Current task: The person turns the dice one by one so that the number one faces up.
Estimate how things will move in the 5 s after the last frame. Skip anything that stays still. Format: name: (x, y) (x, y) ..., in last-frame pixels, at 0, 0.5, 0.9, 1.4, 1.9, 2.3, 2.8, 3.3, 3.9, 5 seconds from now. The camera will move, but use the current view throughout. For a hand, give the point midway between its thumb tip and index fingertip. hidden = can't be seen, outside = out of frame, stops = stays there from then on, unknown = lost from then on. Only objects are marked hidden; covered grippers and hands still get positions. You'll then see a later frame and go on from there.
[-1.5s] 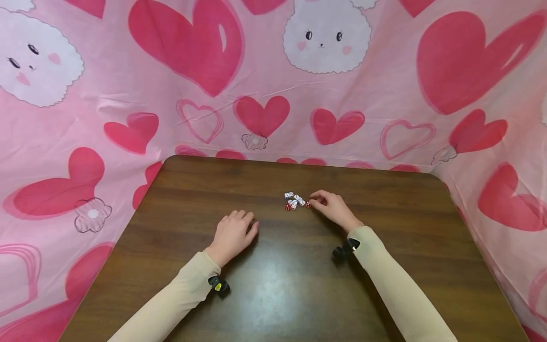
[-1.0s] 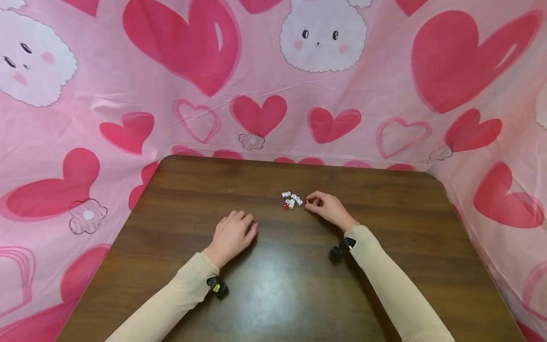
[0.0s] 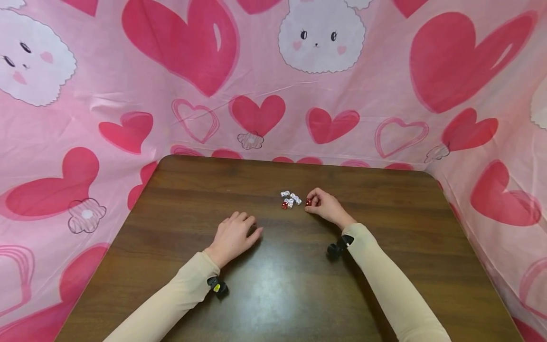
red die: (309, 202) (309, 201) (308, 201) (307, 201) (307, 201) (307, 201) (308, 201) (308, 202) (312, 207) (305, 239)
right hand: (307, 205) (308, 202) (307, 204) (306, 203) (306, 203) (306, 203) (307, 203) (307, 204) (312, 211) (305, 244)

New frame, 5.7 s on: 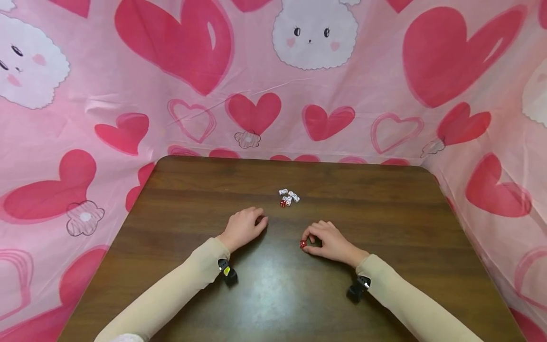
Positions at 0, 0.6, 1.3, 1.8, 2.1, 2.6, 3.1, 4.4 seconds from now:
red die: (283, 204) (283, 204) (283, 202) (281, 204) (281, 206) (281, 210) (282, 221) (287, 236)
left hand: (264, 222) (279, 203) (284, 206) (283, 208) (283, 209) (282, 214) (282, 224) (288, 240)

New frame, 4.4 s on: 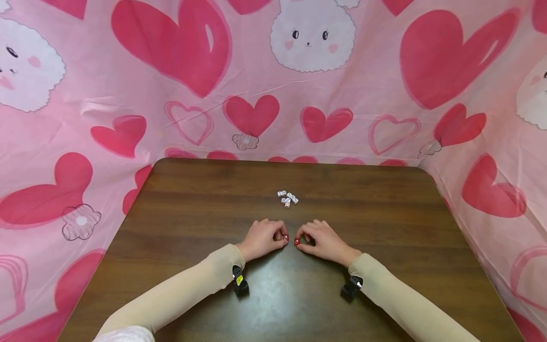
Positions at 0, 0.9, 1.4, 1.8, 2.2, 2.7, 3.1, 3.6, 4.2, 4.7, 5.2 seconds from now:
right hand: (297, 246) (292, 242) (292, 240) (293, 241) (292, 241) (302, 211) (299, 200) (295, 203) stops

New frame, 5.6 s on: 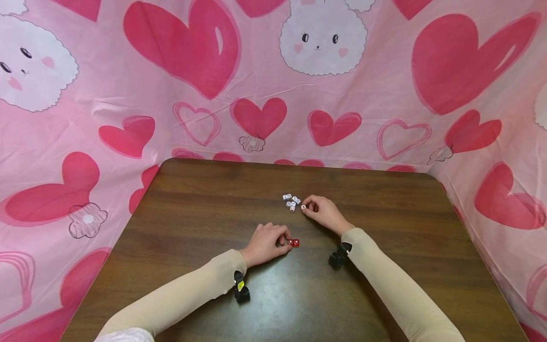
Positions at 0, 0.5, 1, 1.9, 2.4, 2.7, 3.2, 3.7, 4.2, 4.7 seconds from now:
white die: (303, 207) (303, 208) (304, 210) (305, 232) (304, 243) stops
left hand: (291, 247) (291, 247) (291, 248) (291, 247) (290, 247) (291, 247) (291, 247) (291, 247) (290, 242) (287, 217)
right hand: (303, 210) (303, 208) (304, 212) (306, 236) (305, 247) stops

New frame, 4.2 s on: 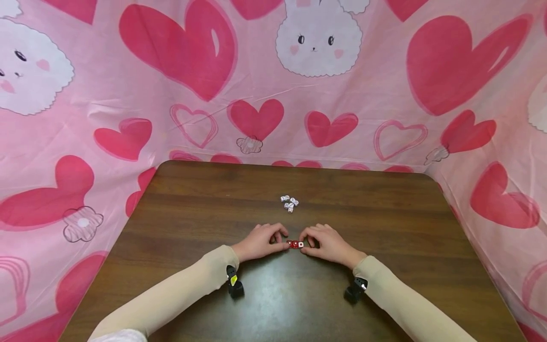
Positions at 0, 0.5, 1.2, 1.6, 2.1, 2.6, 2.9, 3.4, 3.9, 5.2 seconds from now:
left hand: (288, 244) (284, 218) (288, 205) (288, 207) (288, 210) stops

